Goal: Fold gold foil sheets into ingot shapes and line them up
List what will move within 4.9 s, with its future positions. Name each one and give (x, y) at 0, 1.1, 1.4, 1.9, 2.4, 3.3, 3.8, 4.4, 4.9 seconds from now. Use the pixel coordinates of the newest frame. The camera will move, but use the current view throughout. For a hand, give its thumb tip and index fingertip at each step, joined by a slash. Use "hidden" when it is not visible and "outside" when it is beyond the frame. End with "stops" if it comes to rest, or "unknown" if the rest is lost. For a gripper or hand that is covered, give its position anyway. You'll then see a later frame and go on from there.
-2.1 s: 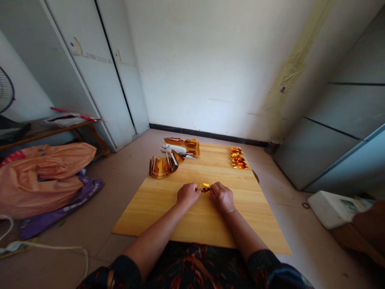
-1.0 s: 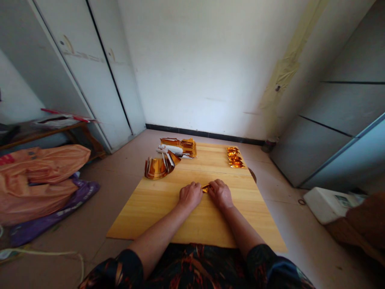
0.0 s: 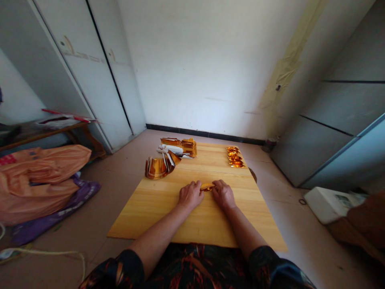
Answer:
folded gold foil ingot: (207, 188) (216, 179) (240, 173) (240, 170) stops
left hand: (201, 191)/(199, 187) (198, 188)/(197, 178) (196, 188)/(197, 179) (196, 188)/(197, 182) (196, 189)/(197, 183) (196, 189)/(197, 183) (169, 169)/(169, 169) (164, 165)/(165, 169) (186, 169)/(184, 172)
right hand: (214, 187)/(212, 185) (227, 182)/(223, 182) (248, 175)/(245, 175) (246, 171)/(245, 171) (246, 169)/(244, 169) (245, 170)/(247, 168) (213, 182)/(211, 183) (202, 192)/(200, 195) (200, 189)/(203, 172)

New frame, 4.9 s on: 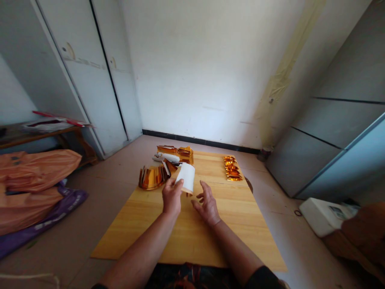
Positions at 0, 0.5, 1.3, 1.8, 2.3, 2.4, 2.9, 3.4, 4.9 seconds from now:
gold foil sheet with white back: (185, 177) (193, 191) (199, 203) (201, 204) (200, 202) stops
left hand: (182, 180)/(179, 183) (195, 199)/(195, 199) (208, 214)/(204, 233) (190, 213)/(197, 209) (191, 202)/(195, 197) (192, 200)/(195, 192) (192, 202)/(194, 195) (193, 199)/(192, 198) (191, 206)/(196, 199)
right hand: (195, 200)/(199, 182) (210, 186)/(206, 178) (200, 212)/(195, 205) (202, 216)/(197, 211) (208, 198)/(206, 200) (208, 196)/(206, 199) (207, 196)/(206, 193) (207, 197)/(206, 195) (197, 206)/(202, 201)

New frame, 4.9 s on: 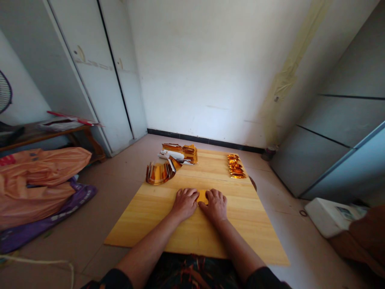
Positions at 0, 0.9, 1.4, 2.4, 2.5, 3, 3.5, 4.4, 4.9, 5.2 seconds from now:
left hand: (196, 201)/(201, 195) (198, 209)/(200, 196) (197, 199)/(201, 195) (195, 189)/(196, 191) (194, 189)/(196, 191) (193, 189)/(197, 190) (194, 190)/(198, 190) (199, 192)/(199, 196) (198, 197)/(199, 197) (190, 198)/(196, 199)
right hand: (201, 202)/(206, 197) (210, 202)/(208, 201) (209, 205)/(206, 194) (209, 190)/(209, 191) (208, 190)/(209, 191) (209, 190)/(209, 191) (209, 189)/(209, 190) (207, 191)/(206, 191) (204, 193)/(201, 192) (208, 194)/(204, 194)

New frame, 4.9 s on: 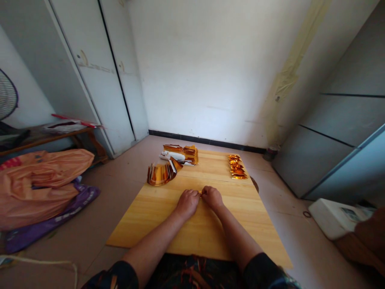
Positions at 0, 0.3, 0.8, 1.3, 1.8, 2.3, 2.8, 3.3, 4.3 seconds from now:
left hand: (199, 198)/(200, 198) (191, 199)/(198, 200) (191, 198)/(197, 200) (190, 200)/(197, 201) (190, 200)/(194, 201) (194, 195)/(195, 188) (193, 196)/(195, 196) (193, 199)/(196, 200) (196, 194)/(194, 196)
right hand: (205, 194)/(202, 193) (209, 195)/(205, 195) (200, 197)/(205, 193) (214, 198)/(213, 195) (216, 198)/(213, 196) (214, 192)/(211, 189) (215, 194)/(212, 190) (213, 198)/(208, 192) (212, 195)/(210, 193)

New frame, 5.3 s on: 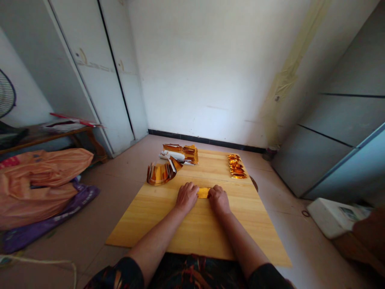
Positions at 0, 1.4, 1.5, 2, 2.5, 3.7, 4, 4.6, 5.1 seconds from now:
left hand: (197, 193)/(197, 193) (196, 200)/(201, 200) (196, 200)/(201, 200) (195, 200)/(200, 199) (196, 200)/(200, 199) (196, 200)/(200, 200) (198, 199)/(198, 201) (195, 196)/(197, 193) (193, 195)/(196, 183)
right hand: (210, 194)/(209, 196) (216, 197)/(214, 197) (217, 197)/(215, 197) (215, 193)/(216, 192) (209, 194)/(213, 184) (215, 198)/(211, 194) (212, 199)/(208, 191) (208, 197)/(208, 193) (210, 198)/(209, 198)

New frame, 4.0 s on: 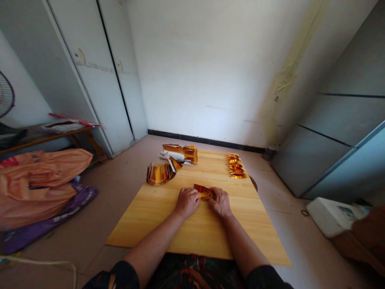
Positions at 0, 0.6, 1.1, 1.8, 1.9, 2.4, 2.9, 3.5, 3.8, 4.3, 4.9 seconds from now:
left hand: (198, 199)/(198, 201) (195, 196)/(197, 193) (193, 195)/(196, 183) (193, 201)/(199, 196) (193, 202)/(198, 197) (193, 201)/(199, 196) (194, 201)/(200, 195) (192, 193)/(193, 183) (195, 192)/(196, 180) (194, 193)/(198, 186) (189, 194)/(195, 193)
right hand: (211, 199)/(208, 191) (208, 197)/(208, 193) (210, 198)/(208, 198) (212, 201)/(206, 198) (213, 202)/(205, 197) (214, 200)/(207, 191) (214, 200)/(207, 191) (210, 200)/(207, 193) (211, 199)/(210, 188) (212, 199)/(208, 191) (210, 202)/(205, 199)

